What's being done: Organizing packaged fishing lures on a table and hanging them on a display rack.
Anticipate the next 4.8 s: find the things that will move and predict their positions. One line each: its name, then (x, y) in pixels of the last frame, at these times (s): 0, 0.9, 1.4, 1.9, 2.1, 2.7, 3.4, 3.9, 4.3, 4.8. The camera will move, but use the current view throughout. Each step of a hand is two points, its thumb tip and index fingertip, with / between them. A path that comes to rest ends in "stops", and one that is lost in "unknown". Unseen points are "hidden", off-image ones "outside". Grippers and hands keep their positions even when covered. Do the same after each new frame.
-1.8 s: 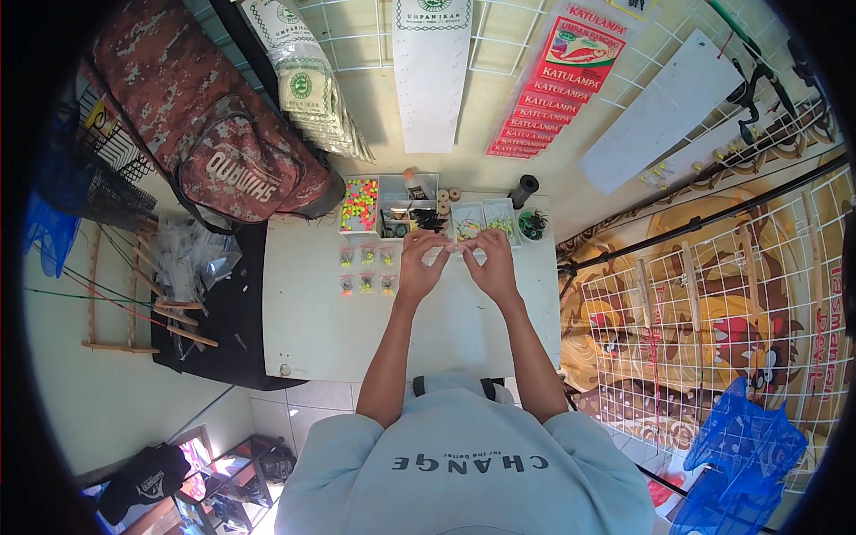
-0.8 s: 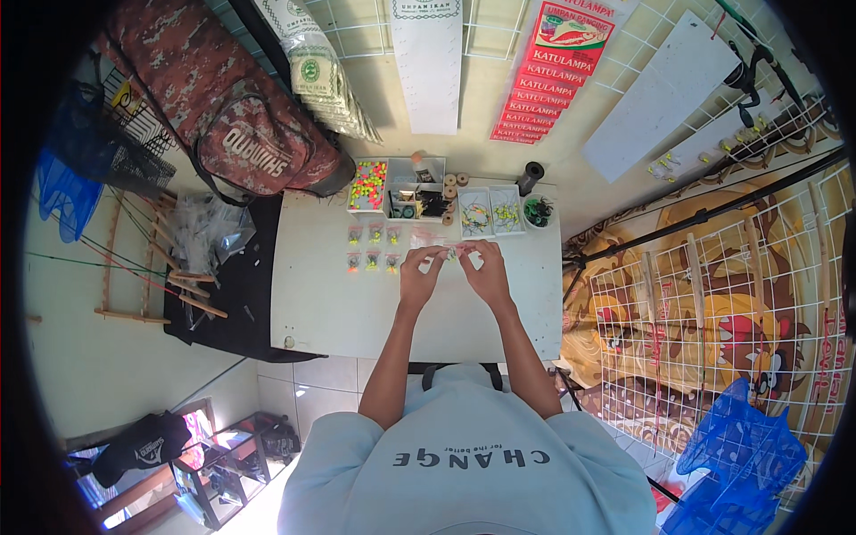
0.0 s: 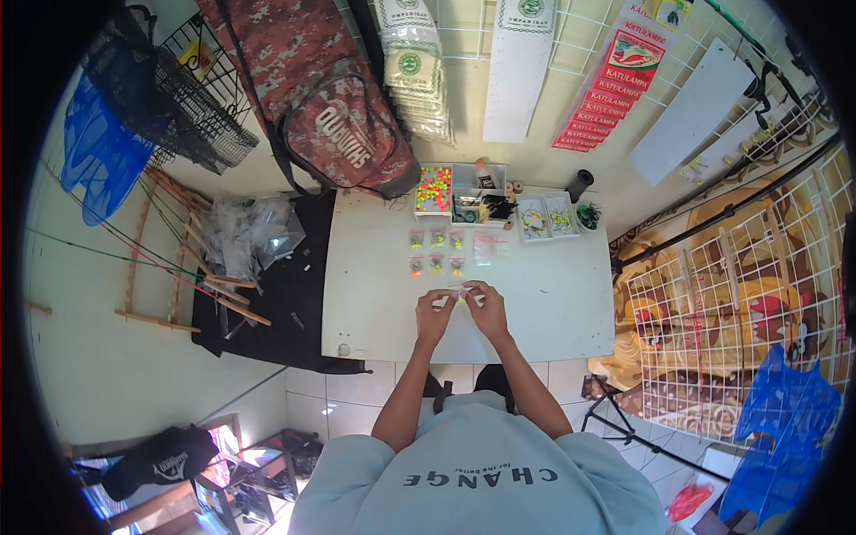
small clear zip bag with yellow-green lure: (460, 297) (429, 273) (438, 266) (420, 269) (419, 269) stops
left hand: (455, 295)/(451, 293) (414, 288)/(414, 274) (419, 281)/(423, 267) (416, 278)/(415, 263) (414, 282)/(414, 270) (414, 283)/(413, 267) stops
right hand: (464, 294)/(466, 287) (441, 278)/(440, 272) (450, 272)/(449, 265) (436, 275)/(433, 268) (434, 275)/(432, 268) (431, 277)/(427, 267) (441, 284)/(440, 269) (431, 286)/(432, 273) (430, 284)/(432, 273) (437, 283)/(442, 268)

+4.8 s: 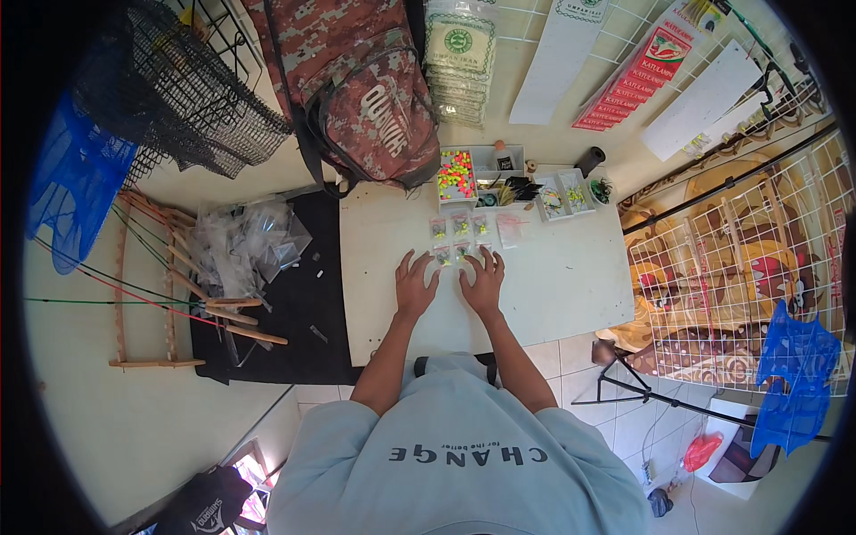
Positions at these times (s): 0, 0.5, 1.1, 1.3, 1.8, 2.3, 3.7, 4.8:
left hand: (436, 274)/(432, 258) (463, 276)/(465, 266) (516, 260)/(518, 252) (518, 256)/(519, 246) (509, 232)/(499, 210) (505, 231)/(499, 210) (521, 223)/(521, 218) (535, 252)/(533, 215)
right hand: (463, 274)/(467, 258) (494, 272)/(499, 255) (528, 256)/(530, 234) (537, 252)/(537, 232) (529, 225)/(529, 209) (522, 216)/(525, 208) (537, 226)/(539, 217) (543, 229)/(537, 218)

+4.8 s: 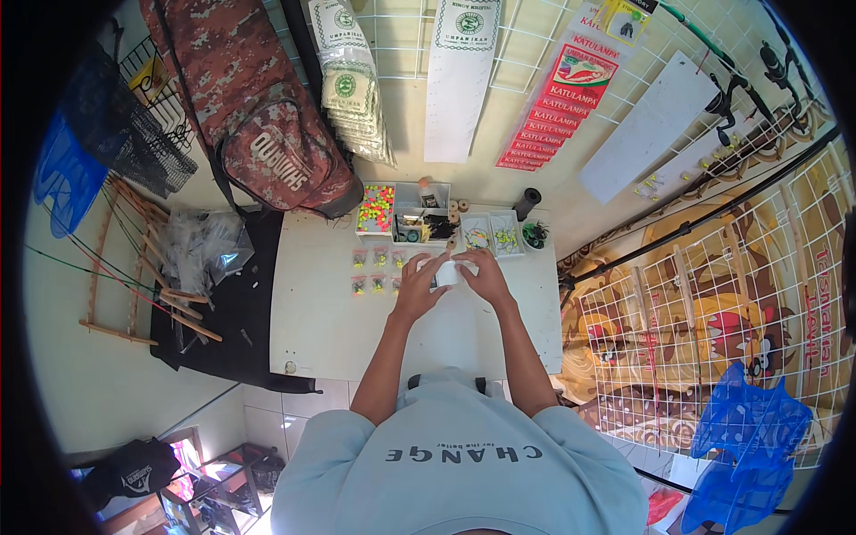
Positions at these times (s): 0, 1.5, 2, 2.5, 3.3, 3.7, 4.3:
yellow and black Giory tackle packet: (445, 273) (439, 265) (437, 262) (441, 265) (476, 260) (492, 264) (513, 264)
left hand: (449, 291)/(447, 254) (440, 283)/(432, 253) (437, 279)/(432, 248) (444, 281)/(442, 249) (480, 273)/(481, 245) (495, 275)/(496, 247) (515, 277)/(516, 252)
right hand: (459, 269)/(454, 257) (460, 270)/(461, 266) (458, 262)/(460, 257) (461, 265)/(457, 256) (490, 267)/(489, 262) (504, 265)/(504, 260) (524, 271)/(520, 262)

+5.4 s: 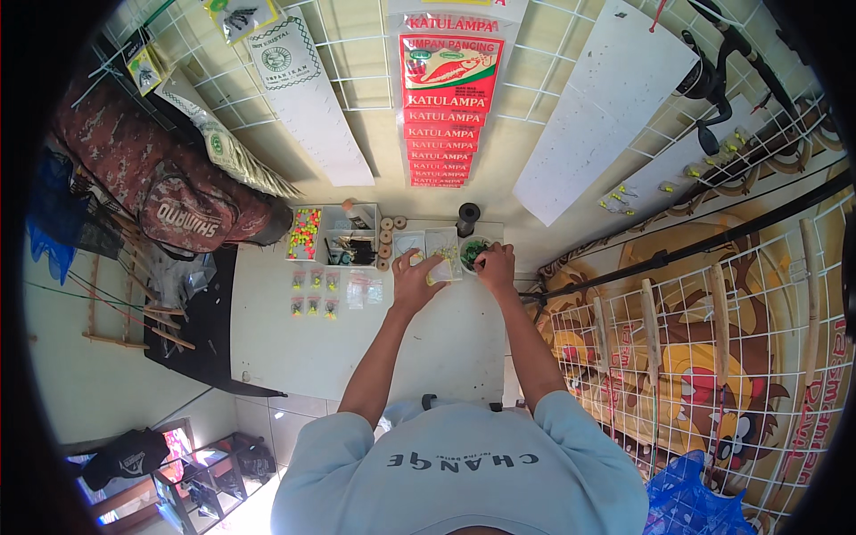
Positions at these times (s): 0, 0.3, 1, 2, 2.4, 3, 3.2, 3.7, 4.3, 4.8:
yellow and black Giory tackle packet: (439, 270) (434, 271) (436, 270) (443, 272) (443, 269) (443, 269) (443, 269) (450, 274) (457, 275) (455, 284)
left hand: (445, 287)/(440, 260) (443, 287)/(436, 259) (444, 285)/(437, 256) (450, 288)/(445, 259) (450, 285)/(442, 255) (450, 285)/(441, 254) (451, 278)/(439, 248) (442, 271)/(452, 253) (447, 271)/(446, 258) (450, 281)/(450, 276)
right hand: (476, 269)/(477, 263) (477, 263)/(477, 260) (474, 259)/(472, 255) (465, 263)/(462, 258) (467, 269)/(459, 261) (456, 274)/(455, 265) (458, 271)/(461, 263) (460, 274)/(463, 267) (466, 274)/(466, 269) (463, 283)/(465, 278)

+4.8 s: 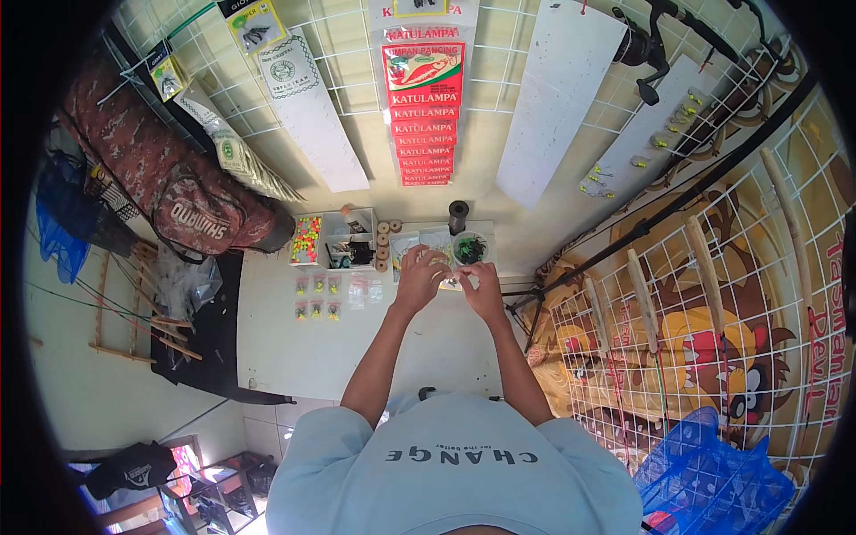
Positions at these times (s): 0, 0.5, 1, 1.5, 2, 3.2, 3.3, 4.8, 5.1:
yellow and black Giory tackle packet: (452, 277) (437, 252) (432, 254) (429, 255) (435, 211) (439, 0) outside outside outside
left hand: (447, 275)/(447, 270) (441, 278)/(431, 273) (425, 271)/(419, 268) (421, 273)/(409, 262) (421, 235)/(414, 222) (412, 43)/(403, 18) (412, 32)/(402, 7) (398, 88)/(398, 79) (409, 180)/(410, 174)
right hand: (460, 276)/(461, 271) (460, 260)/(461, 257) (448, 271)/(454, 269) (445, 276)/(451, 269) (450, 243)/(458, 227) (468, 62)/(469, 28) (466, 53)/(467, 19) (445, 98)/(449, 74) (439, 189)/(439, 173)

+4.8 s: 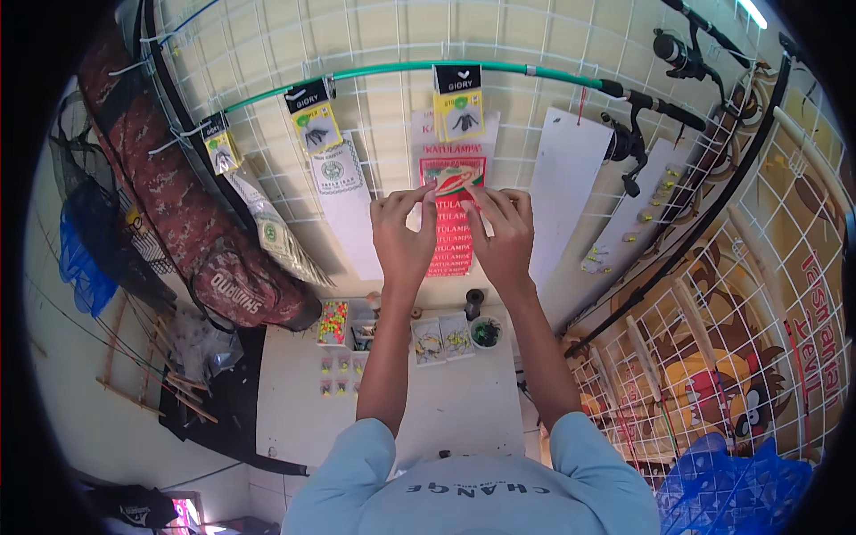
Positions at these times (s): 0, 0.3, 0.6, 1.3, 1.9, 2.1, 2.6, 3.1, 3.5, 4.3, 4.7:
left hand: (432, 197)/(430, 188) (435, 274)/(434, 268) (437, 331)/(437, 330) (393, 366)/(394, 361) (384, 352)/(387, 337) (386, 347)/(389, 335) (393, 343)/(395, 338) (395, 339)/(397, 334) (379, 335)/(381, 329) (385, 345)/(386, 335) (386, 341)/(381, 326)
right hand: (469, 207)/(473, 187) (461, 281)/(460, 267) (461, 334)/(460, 324) (420, 365)/(418, 356) (406, 344)/(405, 339) (408, 342)/(406, 338) (420, 354)/(420, 344) (420, 348)/(423, 343) (401, 340)/(402, 335) (398, 342)/(396, 339) (400, 331)/(398, 327)

